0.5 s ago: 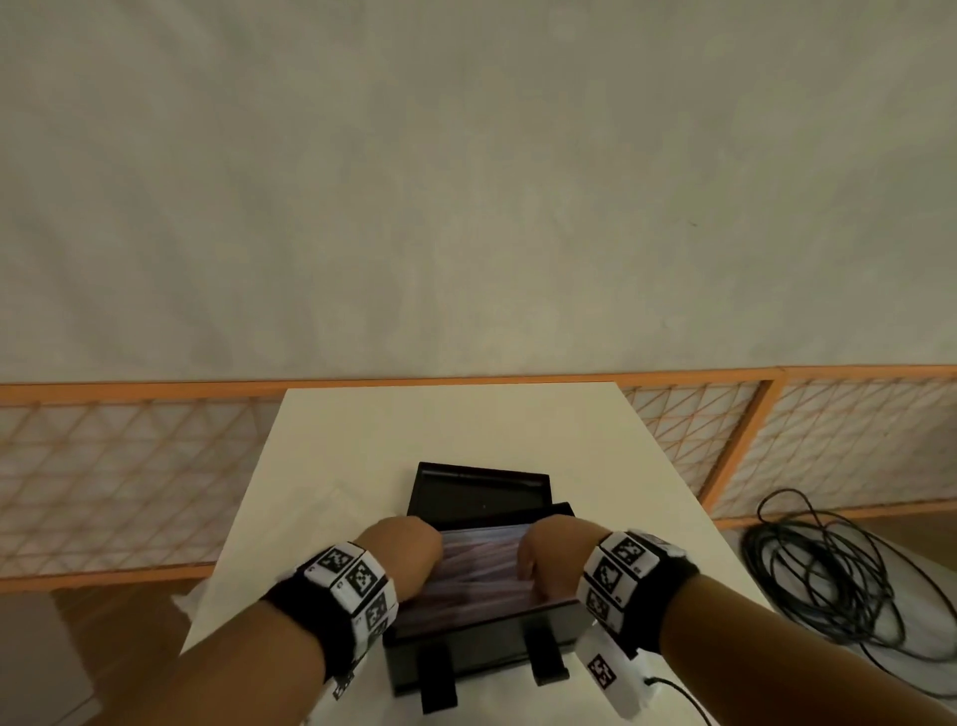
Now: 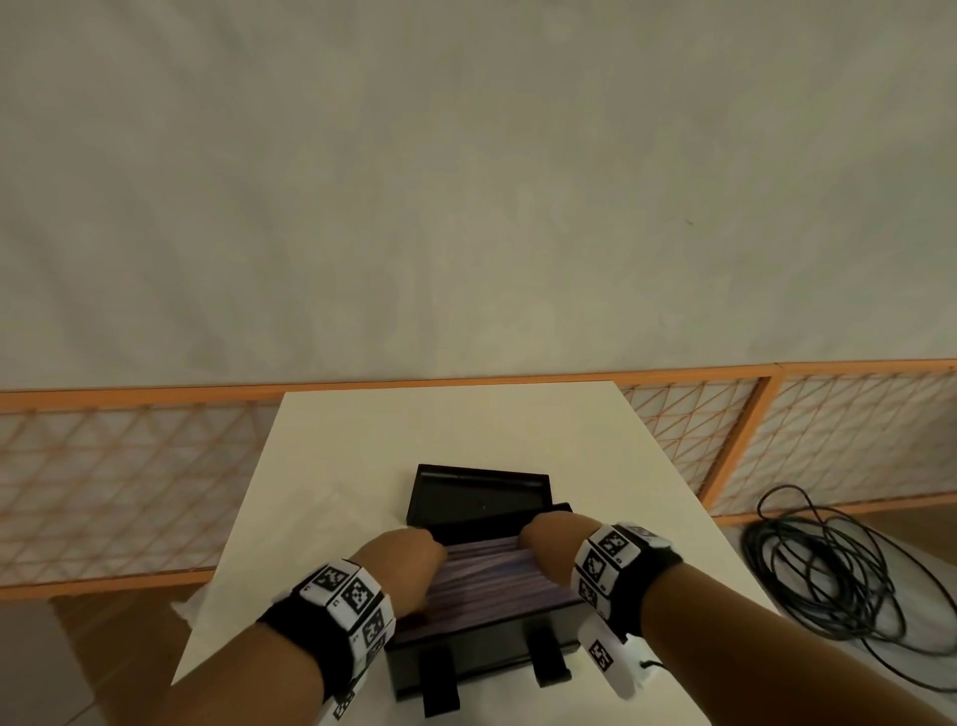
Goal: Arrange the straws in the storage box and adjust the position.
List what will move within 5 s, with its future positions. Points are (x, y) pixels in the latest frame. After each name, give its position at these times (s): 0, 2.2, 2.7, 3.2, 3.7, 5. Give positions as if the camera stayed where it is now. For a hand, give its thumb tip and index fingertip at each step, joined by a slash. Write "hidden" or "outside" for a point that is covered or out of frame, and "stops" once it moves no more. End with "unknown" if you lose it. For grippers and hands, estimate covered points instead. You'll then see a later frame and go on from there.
bunch of pink and purple straws: (483, 581) (502, 530) (499, 540) (485, 572) (485, 572) (494, 574)
left hand: (421, 582)/(428, 567) (452, 571)/(451, 538) (437, 579)/(447, 548) (413, 549)/(408, 532) (431, 601)/(427, 587) (383, 560)/(367, 587)
right hand: (543, 551)/(533, 552) (466, 632)/(478, 597) (487, 628)/(482, 600) (563, 533)/(544, 518) (587, 557)/(580, 555) (598, 547)/(608, 570)

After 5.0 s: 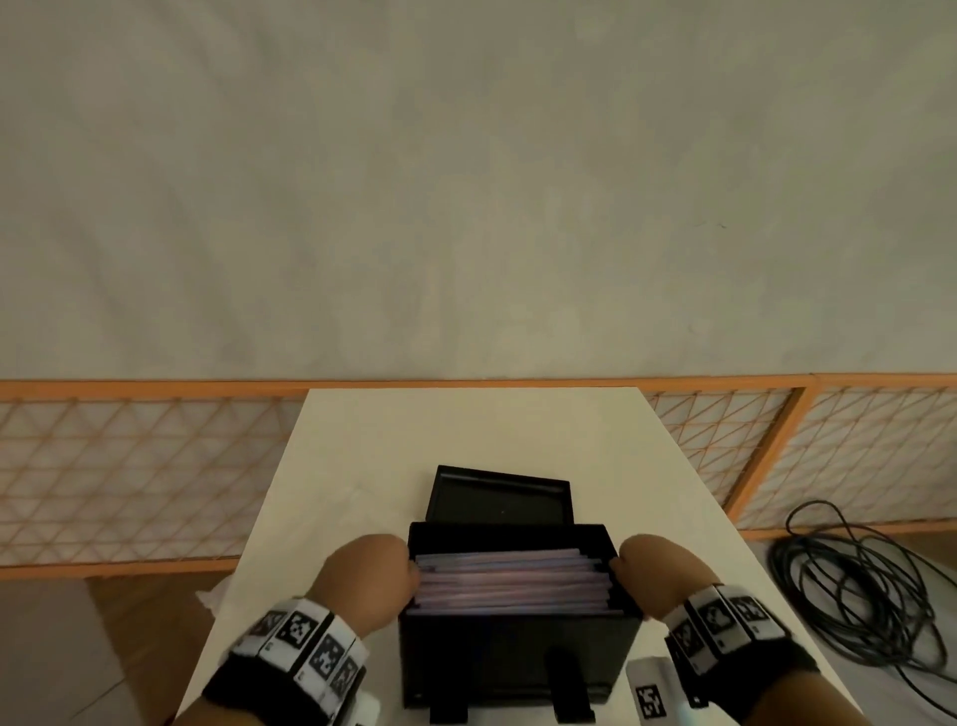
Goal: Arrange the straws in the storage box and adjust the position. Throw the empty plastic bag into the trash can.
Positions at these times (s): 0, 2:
black storage box: (513, 621) (138, 662)
bunch of pink and purple straws: (513, 582) (139, 670)
left hand: (402, 561)/(385, 589) outside

